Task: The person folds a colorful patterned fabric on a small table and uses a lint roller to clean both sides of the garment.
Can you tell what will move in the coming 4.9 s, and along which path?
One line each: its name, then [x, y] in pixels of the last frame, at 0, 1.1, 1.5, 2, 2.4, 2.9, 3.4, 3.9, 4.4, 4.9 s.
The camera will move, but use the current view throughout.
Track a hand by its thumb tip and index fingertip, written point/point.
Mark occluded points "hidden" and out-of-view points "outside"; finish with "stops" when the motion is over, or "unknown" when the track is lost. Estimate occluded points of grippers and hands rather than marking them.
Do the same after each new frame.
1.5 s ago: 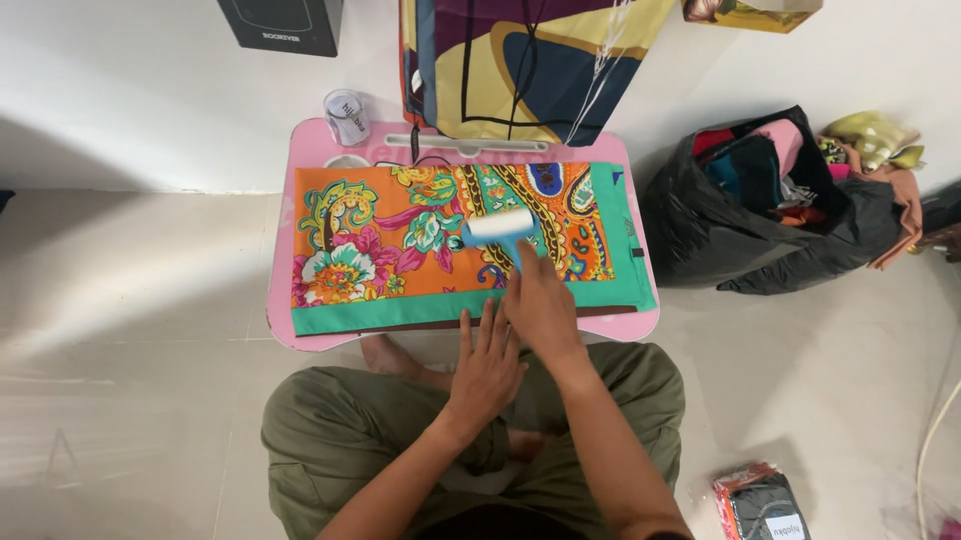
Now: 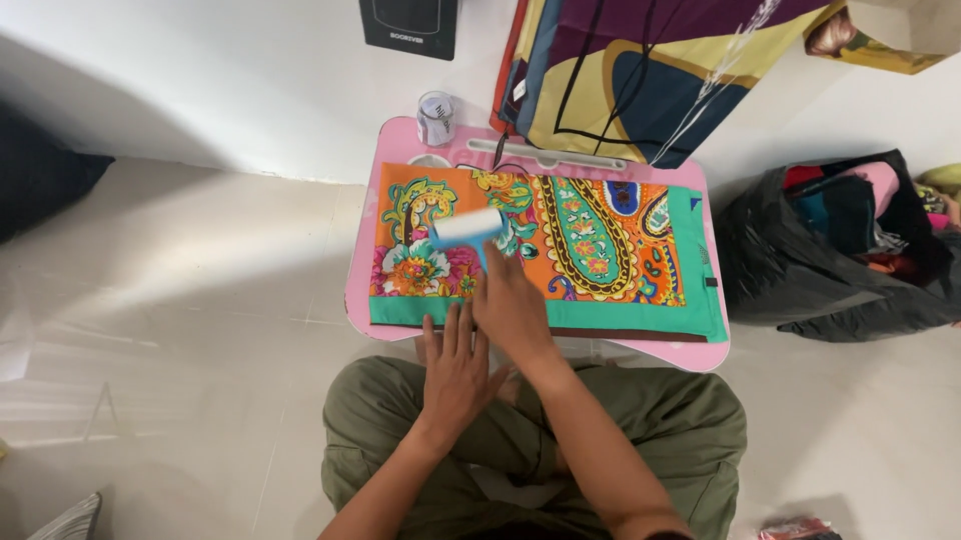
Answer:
blue lint roller with white roll: [475, 243] [411, 178] [441, 260] [530, 261] [721, 301] [445, 228] [634, 245] [685, 305] [662, 211] [599, 235]
left hand: [506, 369]/[487, 317] [461, 359]/[421, 309] [415, 343]/[386, 312] [406, 337]/[379, 316] [417, 338]/[383, 316] [455, 338]/[415, 290] [451, 339]/[412, 291] [586, 401]/[578, 332] [585, 399]/[583, 339] [582, 402]/[583, 341]
right hand: [480, 272]/[486, 242] [434, 207]/[429, 176] [477, 267]/[457, 248] [574, 271]/[553, 251] [769, 322]/[749, 295] [489, 231]/[470, 214] [675, 258]/[663, 237] [704, 342]/[709, 311] [662, 242]/[674, 217] [598, 269]/[610, 242]

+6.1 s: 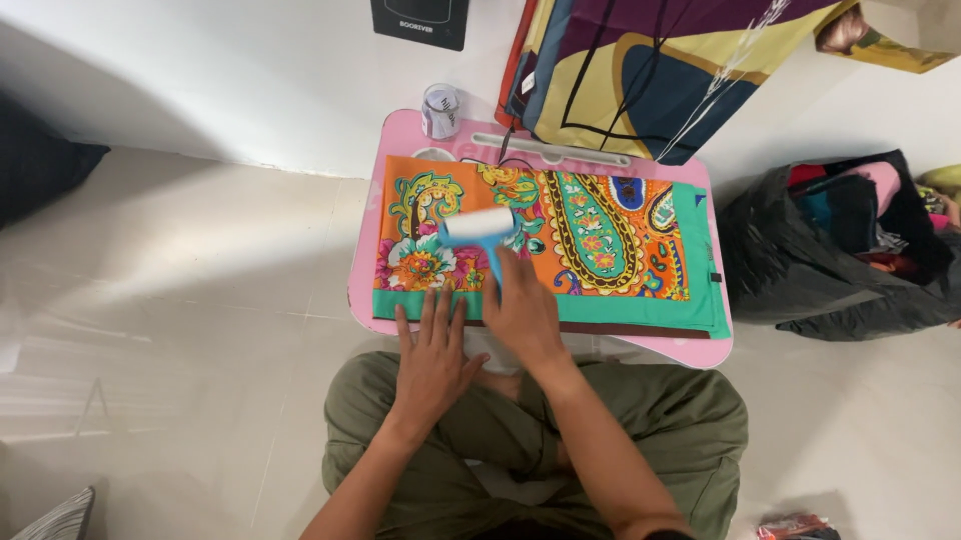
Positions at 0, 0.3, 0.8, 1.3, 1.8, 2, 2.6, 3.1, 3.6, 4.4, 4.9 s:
blue lint roller with white roll: [485, 240] [463, 170] [419, 192] [461, 231] [445, 254] [534, 258] [444, 203] [704, 272] [685, 260] [800, 200] outside
left hand: [489, 355]/[464, 299] [486, 353]/[460, 298] [432, 329]/[400, 292] [415, 324]/[387, 294] [405, 322]/[381, 299] [408, 315]/[381, 295] [433, 293]/[407, 261] [434, 294]/[407, 260] [433, 292]/[406, 258] [408, 289]/[383, 259] [398, 292]/[369, 254]
right hand: [491, 273]/[495, 246] [468, 205]/[474, 182] [427, 224]/[430, 196] [497, 237]/[481, 218] [486, 260]/[468, 241] [571, 264]/[554, 246] [484, 206]/[467, 188] [741, 300]/[737, 273] [684, 290]/[701, 269] [808, 227]/[822, 217] [953, 62]/outside

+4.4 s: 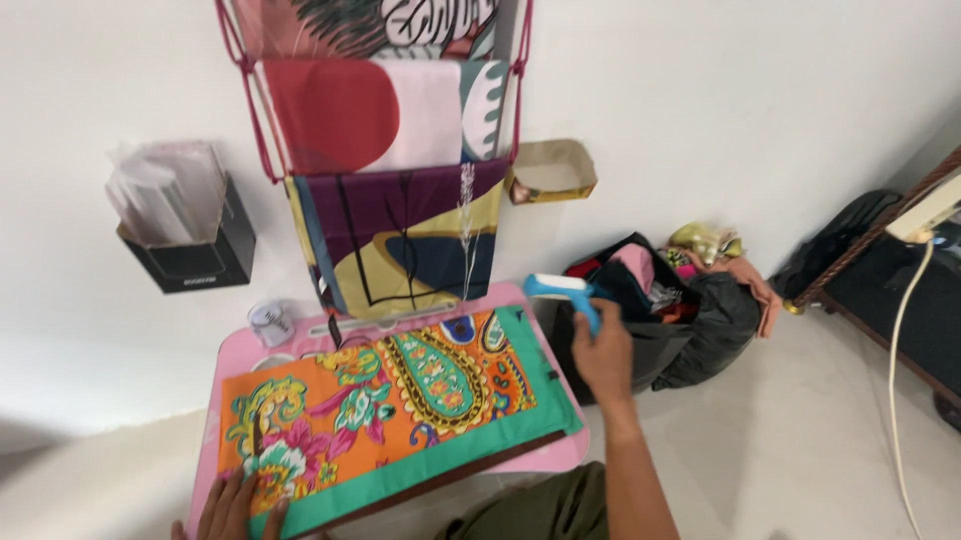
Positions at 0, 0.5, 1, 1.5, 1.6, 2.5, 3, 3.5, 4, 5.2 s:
orange floral fabric with green border: [393, 411] [393, 411] [393, 411] [395, 419] [399, 426] [398, 429] [396, 430] [405, 397] [395, 394] [386, 388]
blue lint roller with white roll: [572, 297] [568, 172] [554, 200] stops
left hand: [285, 498]/[254, 477] [283, 504]/[244, 476] [301, 533]/[258, 468] outside/[270, 492] outside/[269, 503] outside [148, 481]/[144, 461] [230, 364]/[225, 352] [239, 367]/[227, 356] [267, 458]/[237, 442]
right hand: [582, 315]/[590, 304] [574, 203]/[585, 185] [562, 281]/[579, 262] [526, 460]/[510, 418] [535, 459]/[515, 428] [575, 444]/[552, 433] [590, 362]/[577, 349] [518, 299]/[523, 296] [507, 300]/[518, 289] [494, 393]/[506, 356]

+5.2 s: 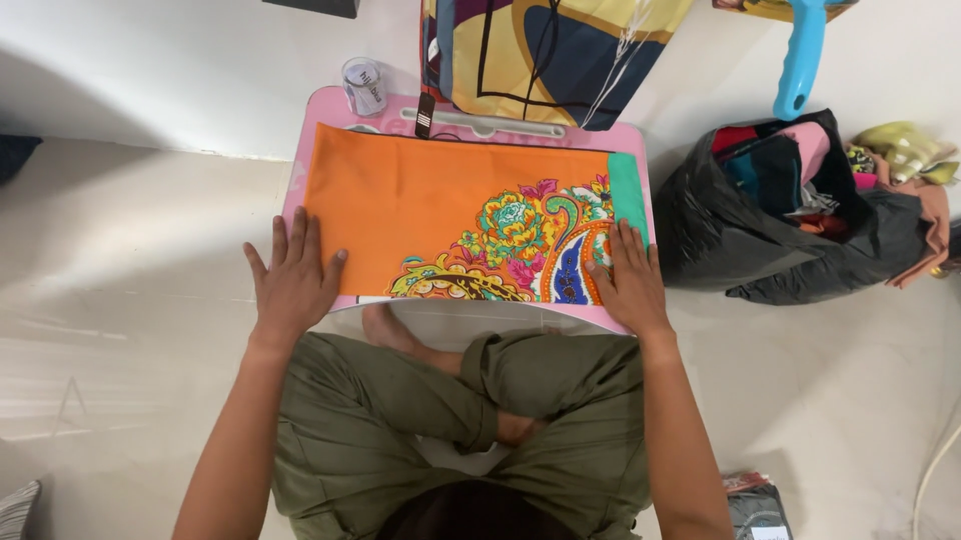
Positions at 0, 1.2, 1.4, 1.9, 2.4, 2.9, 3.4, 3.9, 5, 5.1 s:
orange floral fabric with green border: [473, 219] [485, 230] [481, 229] [519, 226] [522, 218] [536, 220] [546, 222] [547, 219] stops
left hand: [343, 249]/[316, 222] [384, 317]/[385, 314] [482, 336]/[477, 303] [528, 322]/[490, 280] [512, 315]/[479, 278] [528, 316]/[487, 294] [538, 315]/[496, 298] [529, 318]/[499, 292] [511, 314]/[512, 281] [519, 314]/[512, 261]
right hand: [585, 264]/[609, 228] [357, 242]/[347, 196] [373, 229]/[365, 187] [544, 234]/[554, 214] [525, 213]/[532, 183] [587, 241]/[595, 213] [610, 260]/[616, 234] [619, 260]/[622, 235] [621, 249]/[637, 234] [595, 248]/[613, 225]

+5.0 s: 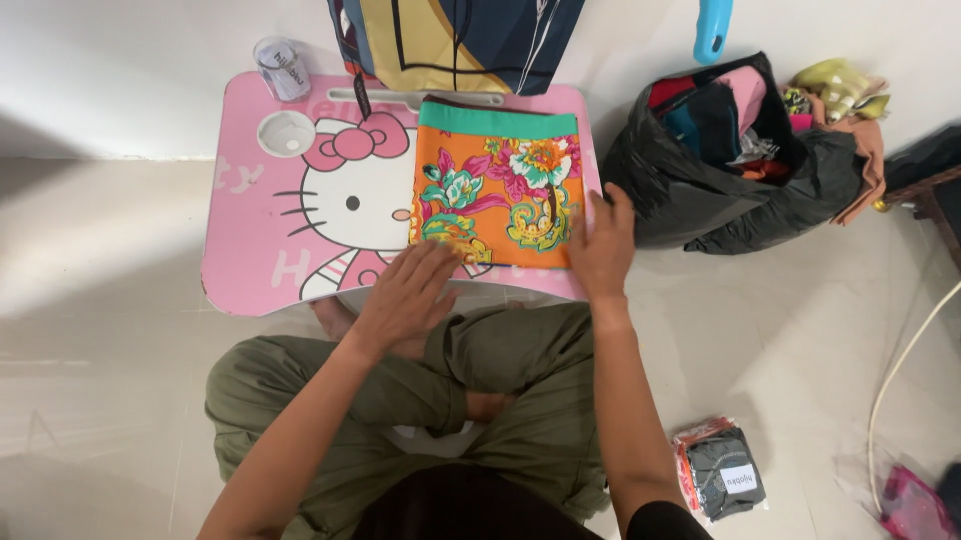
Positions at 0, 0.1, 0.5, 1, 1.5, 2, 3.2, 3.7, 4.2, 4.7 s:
blue lint roller with white roll: [715, 15] [715, 15] [715, 15] [715, 15] [715, 15] outside [471, 225] [471, 136] [505, 248] [510, 145]
left hand: [466, 290]/[463, 256] [475, 290]/[461, 236] [468, 299]/[451, 233] [467, 295]/[456, 230] [464, 296]/[453, 231] [459, 286]/[440, 247] [445, 305]/[433, 263] [444, 303]/[434, 267] [485, 316]/[483, 270] [490, 314]/[485, 266]
right hand: [571, 214]/[586, 197] [545, 215]/[562, 191] [523, 227]/[547, 190] [534, 219]/[561, 178] [724, 34]/[739, 14] [704, 32]/outside [474, 266]/[476, 225] [473, 166]/[480, 140] [508, 286]/[514, 247] [510, 182]/[519, 147]

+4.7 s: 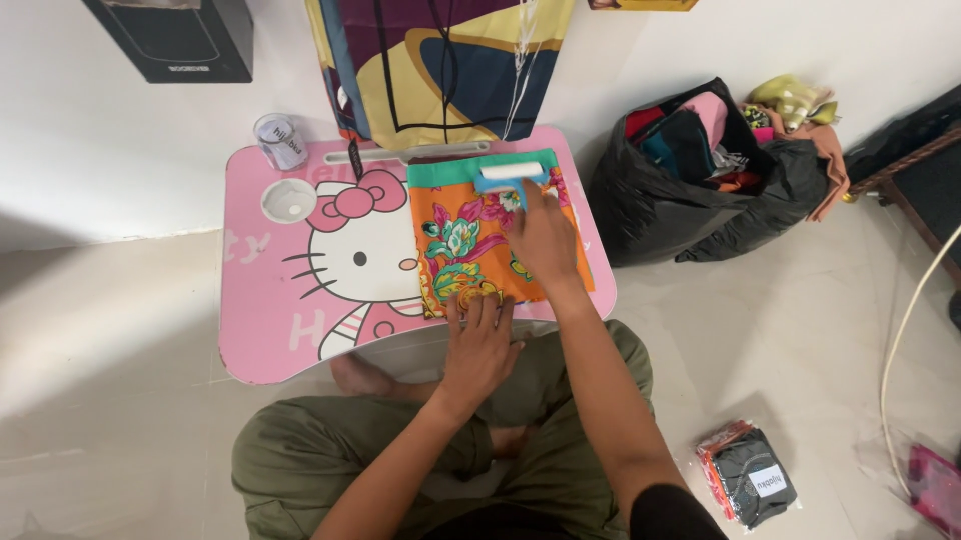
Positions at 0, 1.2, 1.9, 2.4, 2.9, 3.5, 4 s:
blue lint roller with white roll: [518, 185] [580, 297] [534, 273] [525, 289] [423, 198] [485, 320] [474, 185]
left hand: [517, 345]/[509, 301] [527, 350]/[522, 302] [440, 337]/[429, 318] stops
right hand: [522, 219]/[526, 186] [589, 334]/[591, 297] [571, 280]/[549, 261] [541, 329]/[539, 295] [429, 227]/[429, 201] [496, 357]/[495, 323] [485, 214]/[482, 185]

